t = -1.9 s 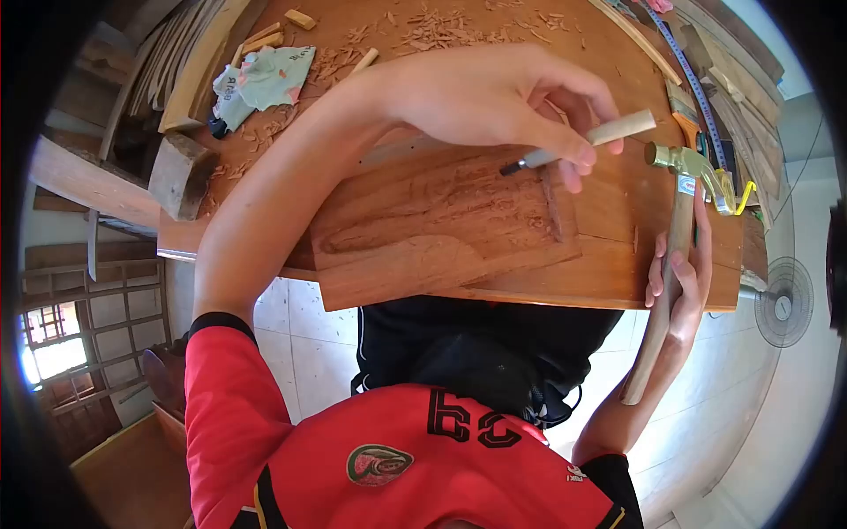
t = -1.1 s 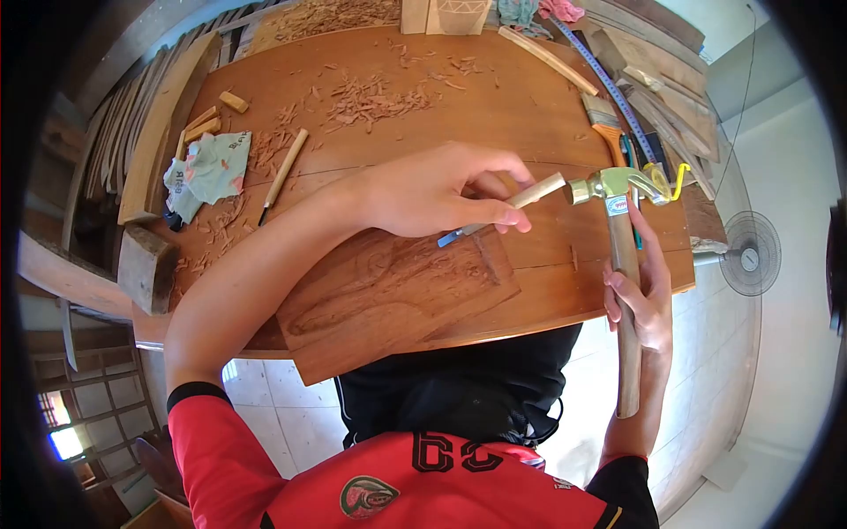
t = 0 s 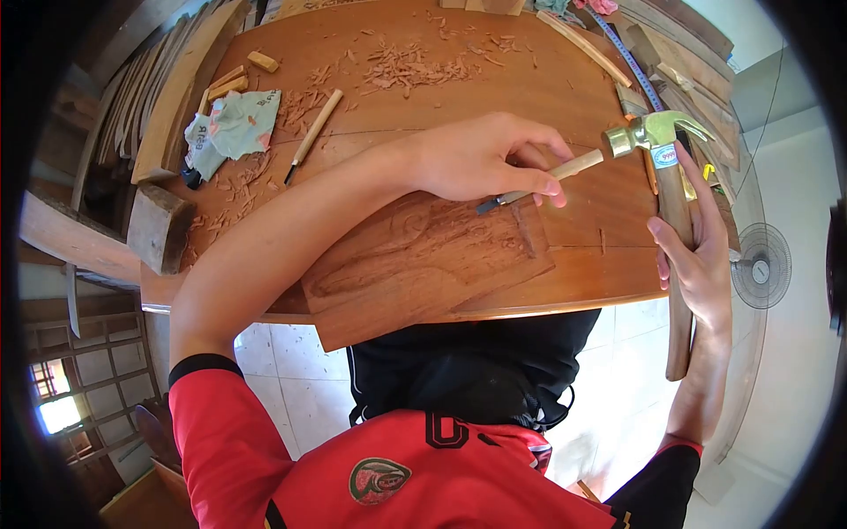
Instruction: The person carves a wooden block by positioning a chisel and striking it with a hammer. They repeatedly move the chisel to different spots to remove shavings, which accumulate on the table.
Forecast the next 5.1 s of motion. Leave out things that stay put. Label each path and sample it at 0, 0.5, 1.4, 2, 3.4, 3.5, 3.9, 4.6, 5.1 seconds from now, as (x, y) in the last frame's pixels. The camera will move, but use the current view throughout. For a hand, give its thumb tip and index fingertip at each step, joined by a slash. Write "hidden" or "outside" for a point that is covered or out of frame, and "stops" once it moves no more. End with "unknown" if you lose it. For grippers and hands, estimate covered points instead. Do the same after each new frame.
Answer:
claw hammer with wooden handle: (676, 220) (672, 229) (690, 225) (686, 228) (674, 241) (686, 237) (694, 238) (692, 234) (687, 235)
right hand: (657, 217)/(679, 149) (648, 234)/(667, 159) (666, 230)/(683, 159) (667, 230)/(686, 161) (651, 244)/(671, 175) (661, 238)/(685, 171) (672, 243)/(699, 178) (669, 234)/(697, 171) (666, 239)/(690, 173)

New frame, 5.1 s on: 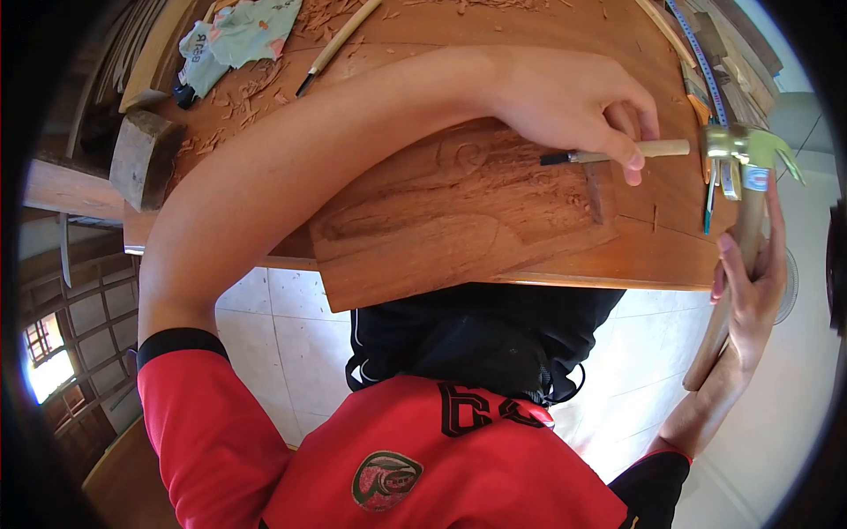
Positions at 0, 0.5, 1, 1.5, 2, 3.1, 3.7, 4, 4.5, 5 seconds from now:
wooden-handled chisel: (617, 152) (622, 146) (618, 149) (617, 150) (613, 150) (603, 157) (611, 155) (609, 156) (599, 160) (590, 163)
claw hammer with wooden handle: (746, 239) (754, 246) (757, 234) (730, 246) (749, 244) (737, 251) (740, 251) (738, 252) (736, 255) (712, 262)
left hand: (643, 169)/(644, 144) (646, 163)/(641, 145) (646, 165)/(643, 146) (642, 165)/(640, 146) (640, 167)/(636, 149) (631, 176)/(628, 156) (641, 176)/(639, 155) (635, 178)/(631, 158) (622, 176)/(618, 157) (620, 181)/(617, 162)
right hand: (726, 237)/(759, 178) (735, 240)/(770, 183) (735, 230)/(766, 172) (713, 237)/(743, 178) (730, 237)/(762, 183) (715, 248)/(750, 189) (716, 251)/(750, 191) (711, 251)/(748, 193) (717, 248)/(755, 194) (696, 262)/(733, 197)

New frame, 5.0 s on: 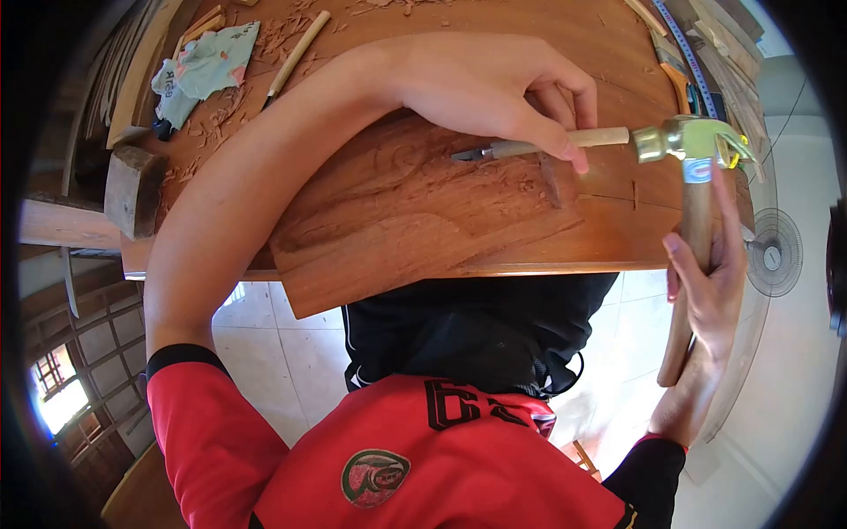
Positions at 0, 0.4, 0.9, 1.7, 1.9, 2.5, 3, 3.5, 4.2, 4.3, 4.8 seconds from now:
wooden-handled chisel: (541, 144) (536, 148) (579, 22) (377, 10) (501, 33) (582, 125) (574, 124) (570, 123) (549, 129) (546, 133) (571, 134)
claw hammer with wooden handle: (696, 234) (695, 237) (681, 249) (665, 224) (664, 224) (673, 227) (724, 225) (724, 212) (697, 216) (719, 209) (734, 224)
left hand: (574, 158)/(573, 139) (572, 164)/(571, 147) (539, 56)/(568, 48) (393, 23)/outside (536, 42)/(574, 39) (598, 130)/(620, 126) (597, 132)/(620, 118) (597, 132)/(612, 121) (582, 145)/(587, 122) (575, 149)/(578, 127) (607, 145)/(615, 123)
right hand: (679, 236)/(713, 162) (663, 239)/(700, 170) (657, 248)/(697, 180) (645, 215)/(681, 150) (645, 214)/(678, 152) (651, 222)/(686, 157) (701, 221)/(742, 160) (704, 208)/(735, 144) (677, 215)/(701, 142) (694, 200)/(730, 137) (713, 220)/(748, 154)

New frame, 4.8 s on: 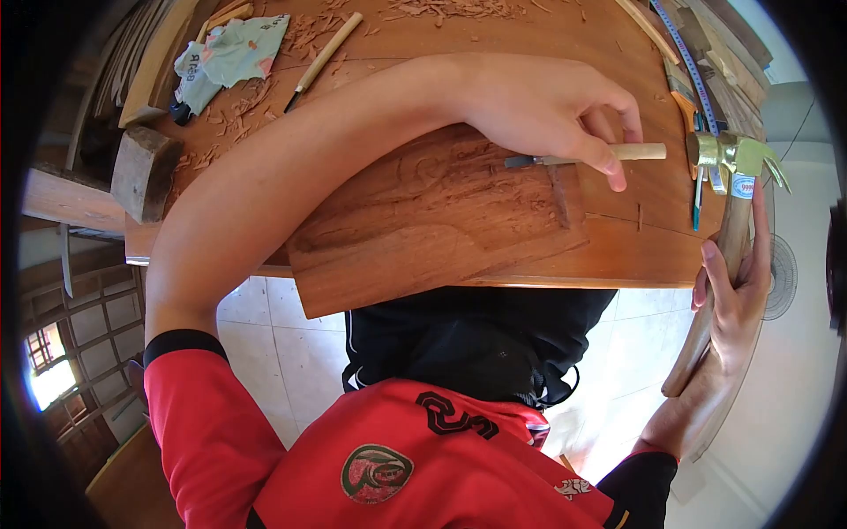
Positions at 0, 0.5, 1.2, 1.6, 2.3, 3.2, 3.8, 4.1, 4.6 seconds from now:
wooden-handled chisel: (588, 156) (589, 148) (575, 157) (580, 155) (581, 158) (578, 160) (582, 151) (577, 151) (557, 163)
claw hammer with wooden handle: (731, 247) (730, 235) (709, 242) (714, 243) (731, 241) (714, 248) (718, 246) (714, 236) (700, 243)
left hand: (620, 170)/(628, 149) (620, 163)/(621, 143) (614, 170)/(623, 151) (615, 170)/(619, 150) (615, 173)/(622, 146) (612, 177)/(624, 153) (616, 162)/(621, 145) (605, 167)/(611, 144) (599, 177)/(603, 150)
right hand: (712, 243)/(747, 183) (704, 236)/(735, 172) (692, 238)/(727, 173) (694, 240)/(731, 174) (711, 239)/(751, 175) (695, 245)/(733, 181) (695, 249)/(735, 179) (694, 233)/(729, 166) (686, 234)/(724, 171)

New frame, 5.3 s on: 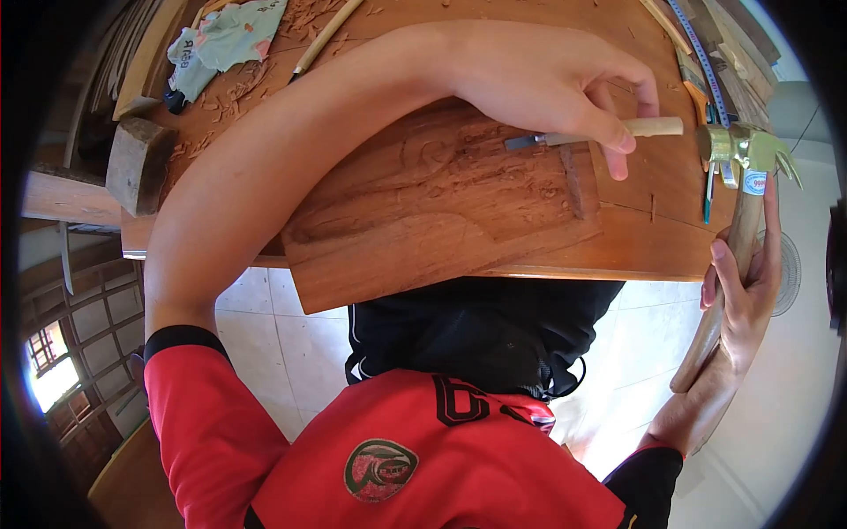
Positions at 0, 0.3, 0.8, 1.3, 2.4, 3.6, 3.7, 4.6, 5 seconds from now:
wooden-handled chisel: (596, 132) (595, 136) (587, 138) (576, 138) (593, 131) (582, 130) (584, 129) (593, 123) (592, 118)
claw hammer with wooden handle: (741, 242) (732, 240) (731, 241) (748, 234) (712, 241) (726, 238) (744, 239) (729, 238) (739, 227)
left hand: (630, 154)/(632, 130) (630, 152)/(637, 129) (619, 163)/(620, 139) (622, 162)/(614, 137) (637, 155)/(630, 136) (630, 151)/(621, 138) (638, 150)/(627, 136) (642, 142)/(636, 128) (668, 89)/(647, 108)
right hand: (717, 243)/(759, 177) (709, 245)/(746, 172) (707, 239)/(750, 176) (726, 230)/(766, 171) (692, 238)/(727, 166) (704, 233)/(742, 173) (722, 232)/(757, 179) (709, 232)/(745, 170) (714, 228)/(747, 162)

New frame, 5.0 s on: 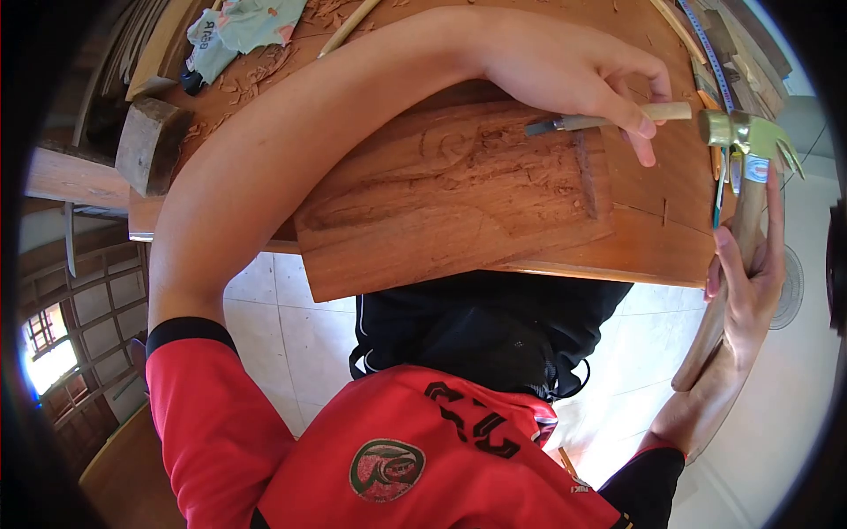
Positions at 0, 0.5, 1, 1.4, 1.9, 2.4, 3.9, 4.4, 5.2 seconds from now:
wooden-handled chisel: (609, 118) (597, 126) (576, 131) (599, 121) (594, 124) (586, 130) (589, 135) (574, 141) (590, 127)
claw hammer with wooden handle: (745, 231) (730, 234) (723, 231) (736, 236) (725, 231) (715, 231) (711, 231) (723, 232) (713, 240)
left hand: (683, 93)/(662, 111) (642, 133)/(635, 122) (626, 158)/(612, 136) (660, 130)/(646, 127) (646, 130)/(636, 130) (635, 161)/(622, 144) (644, 146)/(631, 139) (633, 158)/(612, 142) (657, 150)/(636, 155)
right hand: (721, 231)/(754, 169) (710, 229)/(741, 167) (699, 225)/(735, 162) (714, 234)/(749, 174) (708, 228)/(745, 163) (696, 223)/(732, 162) (689, 229)/(731, 165) (701, 229)/(746, 166) (690, 242)/(733, 175)

